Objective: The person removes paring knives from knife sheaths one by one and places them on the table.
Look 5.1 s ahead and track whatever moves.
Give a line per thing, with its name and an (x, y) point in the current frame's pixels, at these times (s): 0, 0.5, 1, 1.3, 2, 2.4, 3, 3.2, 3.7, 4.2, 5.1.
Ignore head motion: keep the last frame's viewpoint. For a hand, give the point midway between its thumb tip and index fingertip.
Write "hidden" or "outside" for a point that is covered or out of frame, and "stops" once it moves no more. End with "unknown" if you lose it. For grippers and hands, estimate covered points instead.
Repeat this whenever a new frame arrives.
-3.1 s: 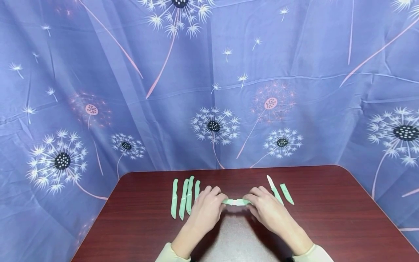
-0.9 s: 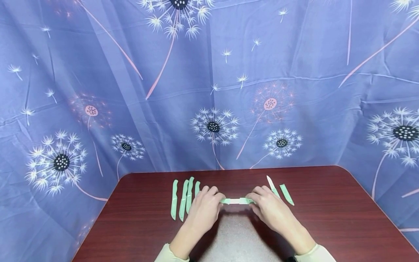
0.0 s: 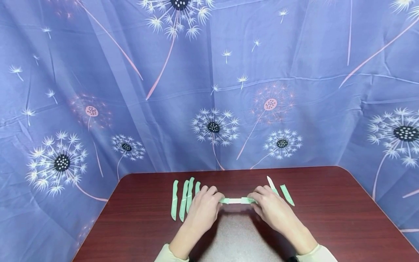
mint green paring knife: (229, 201) (228, 201) (227, 200) (227, 200) (226, 198) (225, 196) (236, 189) (242, 187) (250, 186) (255, 187) (258, 192)
mint green knife sheath: (251, 200) (251, 200) (252, 199) (253, 199) (256, 198) (259, 196) (265, 191) stops
left hand: (224, 201) (224, 200) (223, 201) (223, 201) (220, 199) (220, 198) (233, 194) (240, 193) (251, 189) (256, 189) (260, 192)
right hand: (252, 202) (253, 202) (254, 201) (254, 200) (257, 199) (261, 197) (268, 194) (270, 193) (271, 190) (270, 192) (270, 194)

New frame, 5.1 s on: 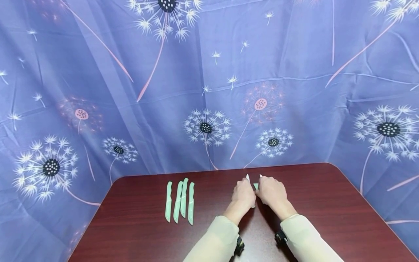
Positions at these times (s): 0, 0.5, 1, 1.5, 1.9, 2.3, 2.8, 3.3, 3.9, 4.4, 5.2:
mint green paring knife: (191, 202) (191, 202) (191, 202) (191, 202) (191, 202) (191, 202) (191, 202) (191, 202) (192, 199) (196, 200) (201, 198)
mint green knife sheath: (191, 213) (191, 213) (191, 213) (191, 213) (191, 213) (191, 213) (191, 213) (191, 213) (191, 213) (198, 210) (204, 207)
left hand: (253, 191) (252, 189) (239, 184) (221, 181) (210, 180) (201, 180) (195, 183) (196, 184) stops
right hand: (263, 192) (262, 191) (256, 189) (244, 194) (235, 200) (225, 206) (216, 209) (205, 214) (197, 215) (200, 216) (210, 213)

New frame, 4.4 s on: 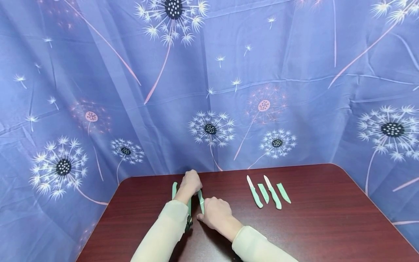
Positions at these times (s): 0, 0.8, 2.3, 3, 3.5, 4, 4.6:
mint green paring knife: (201, 199) (206, 198) (225, 194) (230, 199) stops
mint green knife sheath: (203, 209) (209, 206) (235, 197) (240, 199) stops
left hand: (201, 186) (203, 185) (216, 189) (223, 200) stops
right hand: (205, 215) (215, 212) (241, 201) stops

